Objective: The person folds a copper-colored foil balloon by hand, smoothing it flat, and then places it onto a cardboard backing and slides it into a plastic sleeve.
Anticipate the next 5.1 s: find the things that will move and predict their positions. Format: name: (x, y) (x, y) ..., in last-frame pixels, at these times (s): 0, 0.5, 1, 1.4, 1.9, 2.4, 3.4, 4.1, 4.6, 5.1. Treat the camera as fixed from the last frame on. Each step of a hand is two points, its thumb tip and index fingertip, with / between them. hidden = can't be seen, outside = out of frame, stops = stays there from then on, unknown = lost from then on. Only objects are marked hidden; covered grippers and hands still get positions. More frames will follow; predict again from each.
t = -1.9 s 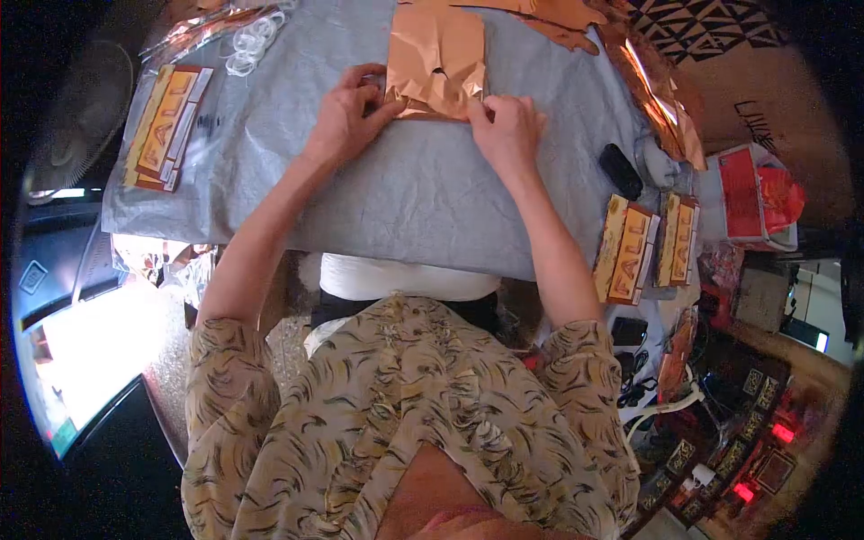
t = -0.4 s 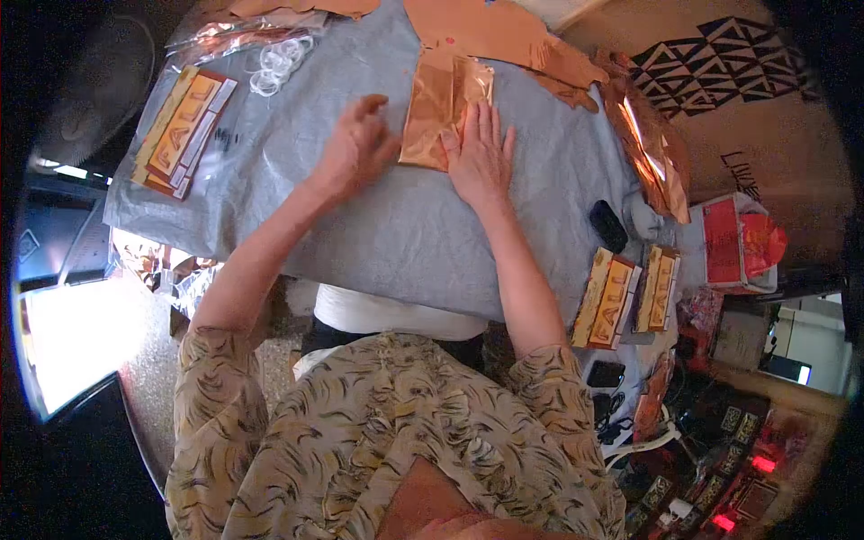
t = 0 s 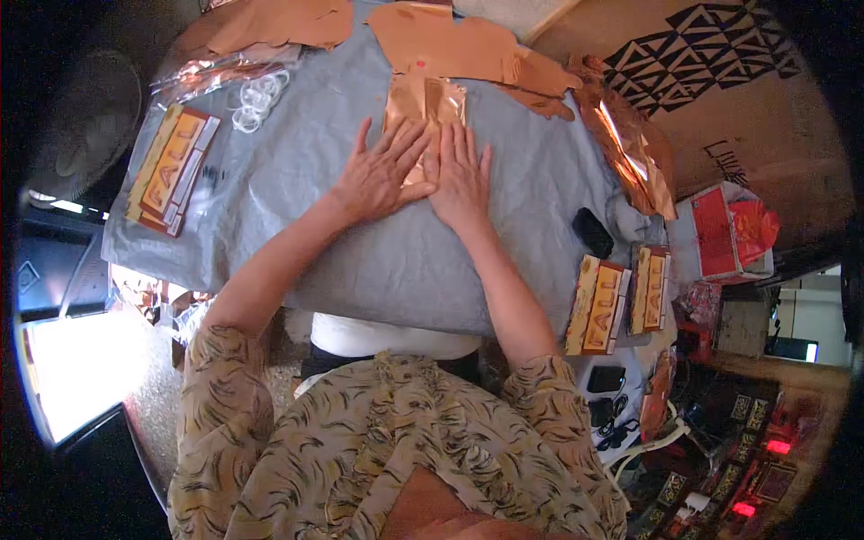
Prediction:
copper foil balloon: (425, 131) (428, 136) (430, 135) (435, 114) (445, 224) (455, 222) (441, 209) stops
left hand: (431, 188)/(428, 132) (430, 190)/(426, 135) (431, 189)/(426, 136) (426, 173)/(403, 102) (379, 179)/(410, 156) (460, 203)/(479, 179) (410, 134)/(398, 137) (422, 131)/(411, 150) (419, 135)/(414, 140) (404, 142)/(402, 136)
right hand: (429, 156)/(449, 125) (459, 99)/(482, 80) (457, 110)/(472, 115) (465, 96)/(470, 99) (489, 253)/(482, 245) (493, 256)/(490, 242) (462, 223)/(474, 187) unknown

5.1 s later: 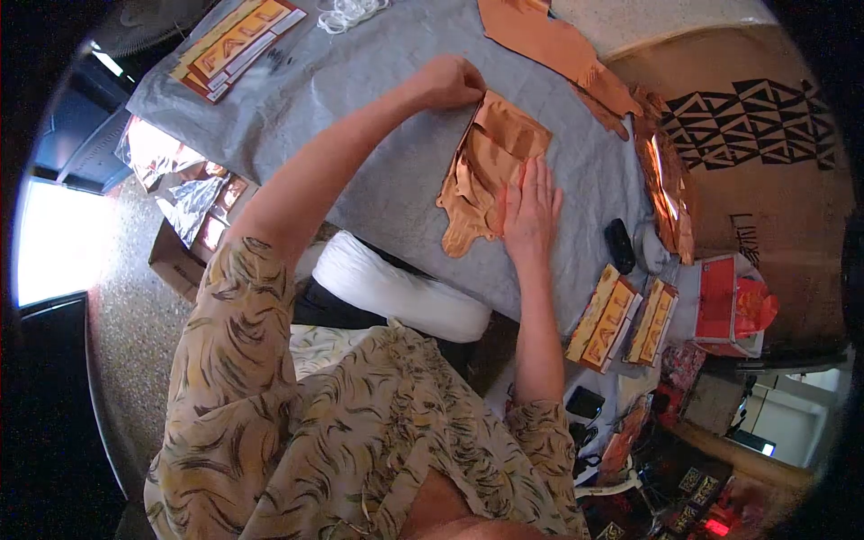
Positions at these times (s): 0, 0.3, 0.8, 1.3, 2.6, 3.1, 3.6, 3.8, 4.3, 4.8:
left hand: (480, 95)/(477, 90) (485, 90)/(485, 82) (484, 94)/(485, 87) (481, 92)/(486, 86) (466, 159)/(491, 140) (467, 159)/(491, 141) (468, 159)/(492, 142) (467, 160)/(491, 142) (466, 157)/(489, 136) (478, 94)/(481, 85)

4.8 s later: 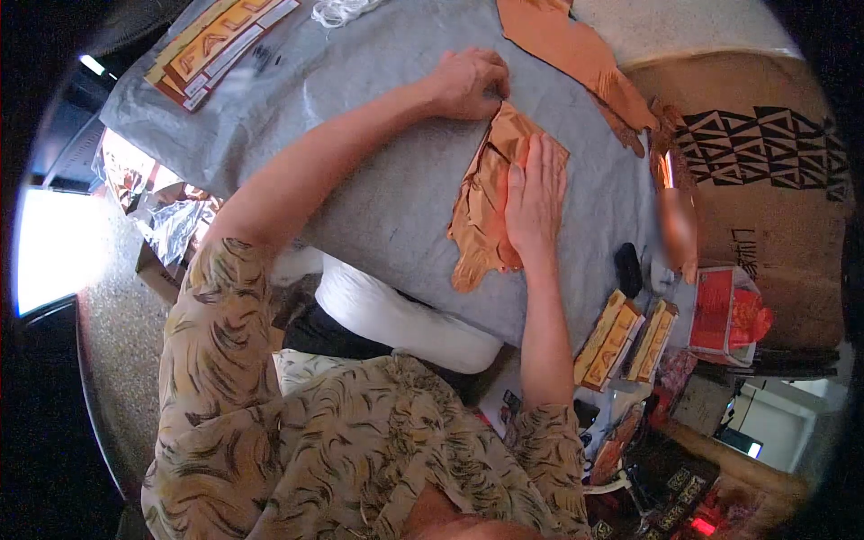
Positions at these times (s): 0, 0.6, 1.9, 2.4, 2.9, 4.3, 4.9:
left hand: (495, 104)/(499, 94) (497, 101)/(498, 98) (456, 170)/(492, 151) (470, 185)/(505, 131) (471, 196)/(483, 157) (462, 177)/(489, 144) (464, 175)/(486, 156)

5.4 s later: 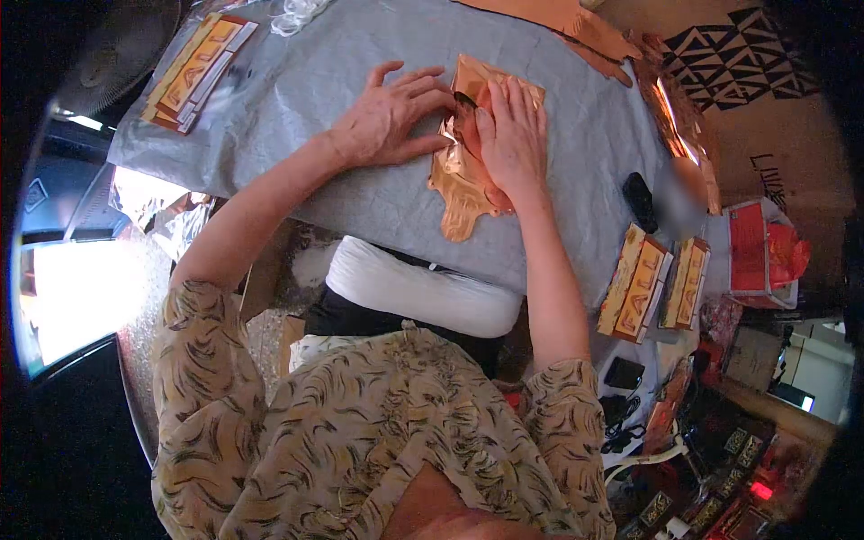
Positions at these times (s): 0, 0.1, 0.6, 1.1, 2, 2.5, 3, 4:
copper foil balloon: (485, 140) (485, 140) (486, 139) (486, 140) (490, 144) (491, 143) (492, 146) (499, 122)
left hand: (441, 142)/(452, 108) (440, 142)/(450, 107) (435, 150)/(449, 106) (433, 149)/(468, 96) (438, 150)/(458, 107) (437, 148)/(451, 124) (448, 133)/(464, 129) (445, 139)/(459, 127)
right hand: (480, 111)/(496, 79) (480, 111)/(496, 79) (469, 115)/(497, 79) (466, 118)/(497, 81) (552, 165)/(533, 149) (548, 165)/(533, 149) (551, 161)/(534, 148) (539, 171)/(535, 148)

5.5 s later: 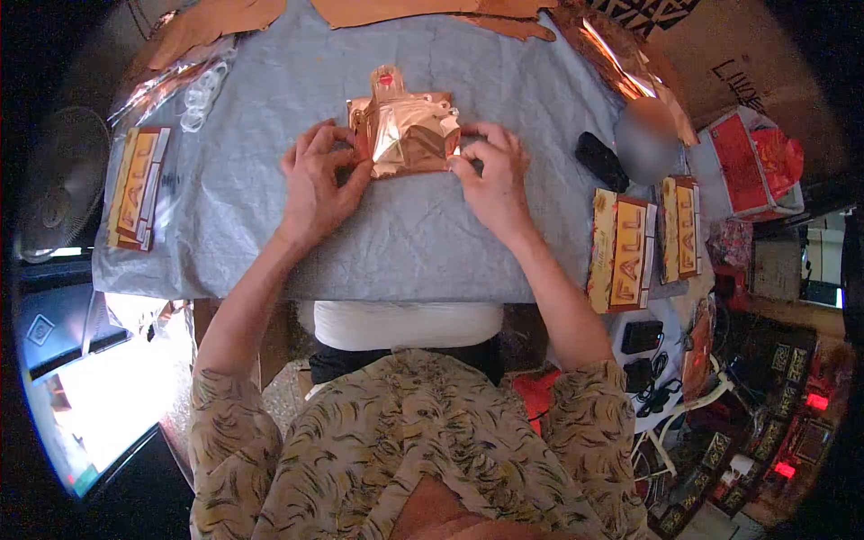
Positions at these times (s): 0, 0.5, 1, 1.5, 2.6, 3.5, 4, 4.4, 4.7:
left hand: (364, 168)/(358, 163) (363, 170)/(363, 162) (362, 171)/(361, 166) (354, 164)/(344, 131) (345, 99)/(324, 71) (383, 168)/(382, 124) (386, 128)/(364, 92) (400, 127)/(382, 93) (408, 131)/(393, 110)
right hand: (453, 163)/(466, 164) (419, 218)/(429, 150) (402, 189)/(419, 125) (404, 185)/(422, 124) unknown

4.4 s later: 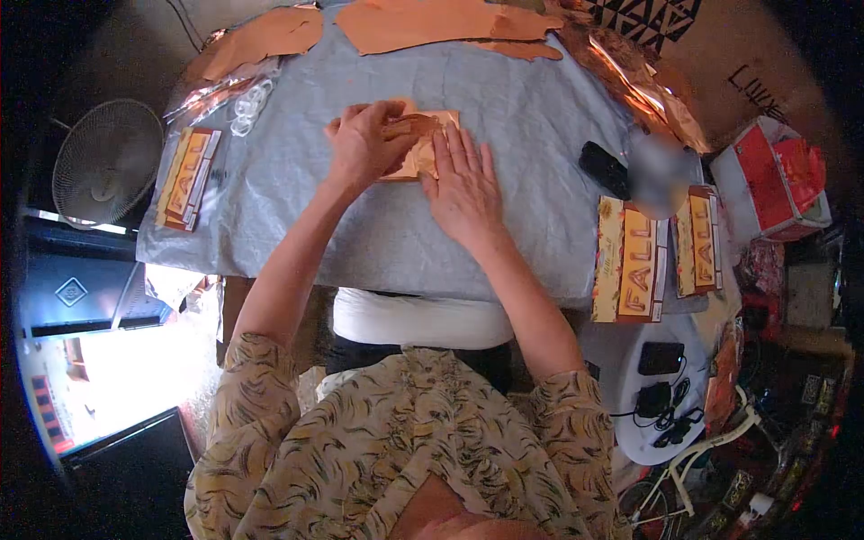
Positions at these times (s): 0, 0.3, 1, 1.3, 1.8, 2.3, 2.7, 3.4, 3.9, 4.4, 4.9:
copper foil balloon: (419, 143) (420, 144) (416, 145) (416, 146) (412, 144) (408, 145) (412, 144) (409, 140) (401, 142) (390, 167) (415, 202)
left hand: (413, 138)/(399, 109) (420, 142)/(408, 125) (406, 124)/(390, 110) (400, 130)/(387, 115) (397, 133)/(386, 115) (373, 126)/(365, 103) (393, 170)/(392, 127) (385, 165)/(389, 126) (375, 173)/(387, 132) (368, 172)/(391, 140) (388, 206)/(400, 196)
right hand: (426, 173)/(442, 131) (424, 172)/(443, 130) (426, 175)/(431, 135) (425, 174)/(430, 134) (421, 174)/(425, 133) (402, 170)/(407, 130) (404, 167)/(406, 130) (418, 159)/(410, 124) (400, 179)/(397, 143) (396, 173)/(397, 164) (445, 196)/(433, 191)

